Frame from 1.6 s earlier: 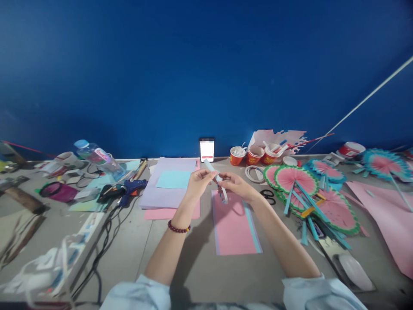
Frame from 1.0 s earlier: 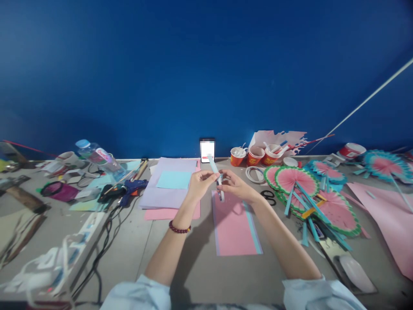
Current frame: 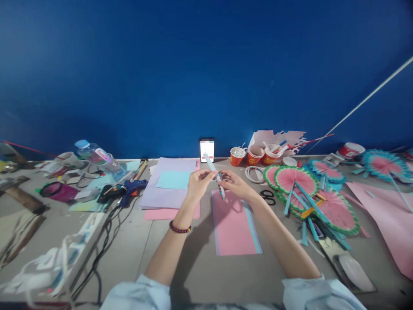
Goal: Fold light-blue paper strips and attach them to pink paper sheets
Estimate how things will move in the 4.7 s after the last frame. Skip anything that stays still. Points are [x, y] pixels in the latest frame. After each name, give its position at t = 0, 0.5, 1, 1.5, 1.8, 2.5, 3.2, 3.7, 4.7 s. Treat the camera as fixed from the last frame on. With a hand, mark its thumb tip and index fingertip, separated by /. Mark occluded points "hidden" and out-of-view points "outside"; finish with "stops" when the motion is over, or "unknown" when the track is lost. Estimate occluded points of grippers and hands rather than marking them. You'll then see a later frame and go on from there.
thin white tape roll: [221, 189] [223, 186] [223, 186] [219, 183] stops
right hand: [217, 182]/[218, 174] [219, 180]/[222, 173] [218, 180]/[221, 175] [218, 184]/[219, 173] [217, 183]/[221, 177] [218, 179]/[224, 182] [220, 178]/[225, 181] [220, 176]/[220, 177] [221, 177]/[219, 175]

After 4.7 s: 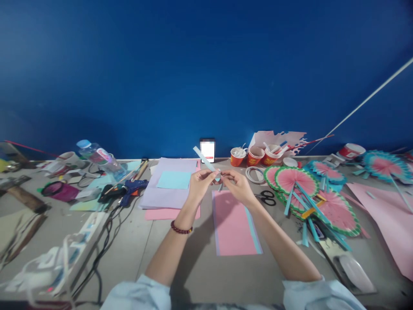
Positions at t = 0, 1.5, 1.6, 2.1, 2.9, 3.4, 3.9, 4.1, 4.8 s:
light-blue paper strip: [208, 164] [206, 166] [205, 166] [210, 169] [207, 170] [205, 171] [206, 169] [210, 170] [217, 171]
thin white tape roll: [219, 182] [221, 178] [221, 178] [221, 181] [222, 181] [224, 180] [229, 167] [229, 168] [226, 172]
left hand: [220, 172]/[220, 174] [219, 171]/[216, 173] [218, 171]/[216, 174] [220, 173]/[219, 176] [223, 175]/[222, 176] [223, 178]/[220, 178] [218, 173]/[216, 176] [220, 173]/[216, 175] [225, 184]/[223, 165]
right hand: [221, 177]/[220, 175] [222, 176]/[220, 175] [222, 176]/[220, 176] [223, 176]/[220, 178] [225, 176]/[224, 178] [224, 177]/[224, 179] [232, 169]/[229, 170] [232, 172]/[229, 171] [228, 177]/[225, 177]

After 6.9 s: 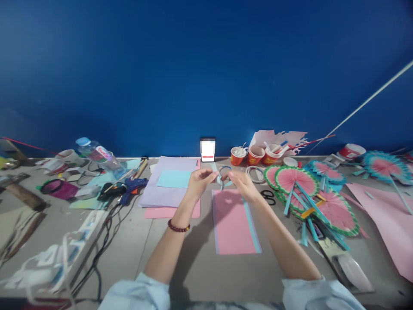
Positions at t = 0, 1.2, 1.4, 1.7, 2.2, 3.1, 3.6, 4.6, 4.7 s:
light-blue paper strip: [220, 179] [225, 182] [225, 181] [224, 183] [224, 184] [219, 166] [210, 160] [210, 168] [209, 170]
left hand: [220, 173]/[216, 177] [220, 177]/[219, 177] [220, 176]/[219, 176] [220, 175]/[220, 176] [221, 176]/[222, 179] [213, 167]/[210, 171] [190, 159]/[188, 162] [198, 163]/[196, 166] [195, 162]/[193, 166]
right hand: [226, 175]/[222, 183] [224, 175]/[224, 175] [225, 174]/[224, 174] [225, 175]/[220, 174] [226, 176]/[220, 176] [239, 164]/[239, 167] [254, 161]/[254, 165] [217, 182]/[216, 178] [218, 180]/[216, 177]

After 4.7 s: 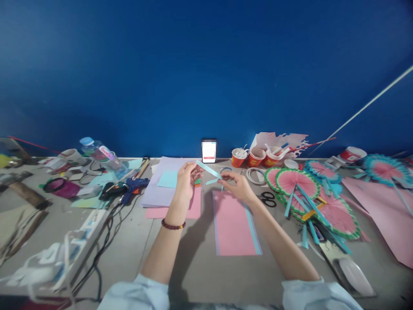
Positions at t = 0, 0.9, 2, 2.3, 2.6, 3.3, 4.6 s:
light-blue paper strip: [211, 171] [212, 171] [209, 172] [210, 171] [211, 174] [211, 175] [216, 178]
left hand: [197, 163]/[195, 166] [222, 179]/[221, 173] [223, 182]/[224, 178] [215, 177]/[216, 178] [214, 178]/[216, 178] [215, 180]/[216, 179] [217, 181]/[218, 181]
right hand: [219, 181]/[218, 178] [222, 182]/[221, 171] [222, 185]/[218, 172] [220, 190]/[217, 173] [221, 188]/[219, 174] [220, 188]/[218, 175] [219, 192]/[217, 174]

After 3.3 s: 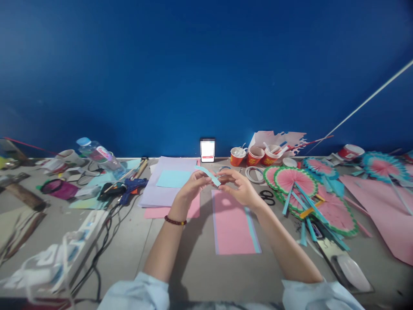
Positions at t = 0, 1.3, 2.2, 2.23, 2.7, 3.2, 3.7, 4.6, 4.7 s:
light-blue paper strip: [210, 175] [214, 177] [222, 183] [223, 184] [227, 178] [229, 181] [231, 183] [220, 177] [219, 175]
left hand: [213, 179]/[214, 178] [216, 180]/[216, 180] [222, 186]/[219, 189] [222, 186]/[220, 190] [225, 188]/[224, 192] [228, 190]/[225, 194] [220, 175]/[222, 178] [206, 168]/[204, 171] [203, 166]/[201, 170]
right hand: [219, 187]/[216, 175] [217, 191]/[216, 173] [233, 167]/[220, 171] [233, 167]/[220, 171] [230, 171]/[231, 156] [230, 172]/[227, 169] [227, 177]/[226, 169] [224, 184]/[222, 169] [224, 182]/[225, 170]

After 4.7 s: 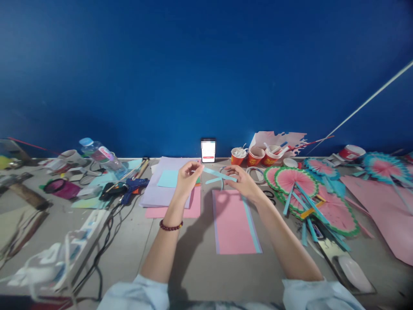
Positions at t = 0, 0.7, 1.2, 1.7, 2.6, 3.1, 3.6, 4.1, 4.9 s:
light-blue paper strip: [219, 175] [226, 162] [257, 190] [234, 214] [227, 219] stops
pink paper sheet with blue edging: [236, 222] [236, 222] [236, 222] [244, 226] stops
left hand: [204, 166]/[202, 170] [209, 170]/[210, 169] [217, 207]/[221, 203] [225, 226]/[226, 215] [217, 216]/[221, 213] stops
right hand: [225, 182]/[225, 170] [248, 160]/[251, 160] [243, 168]/[242, 166] [220, 200]/[219, 202] stops

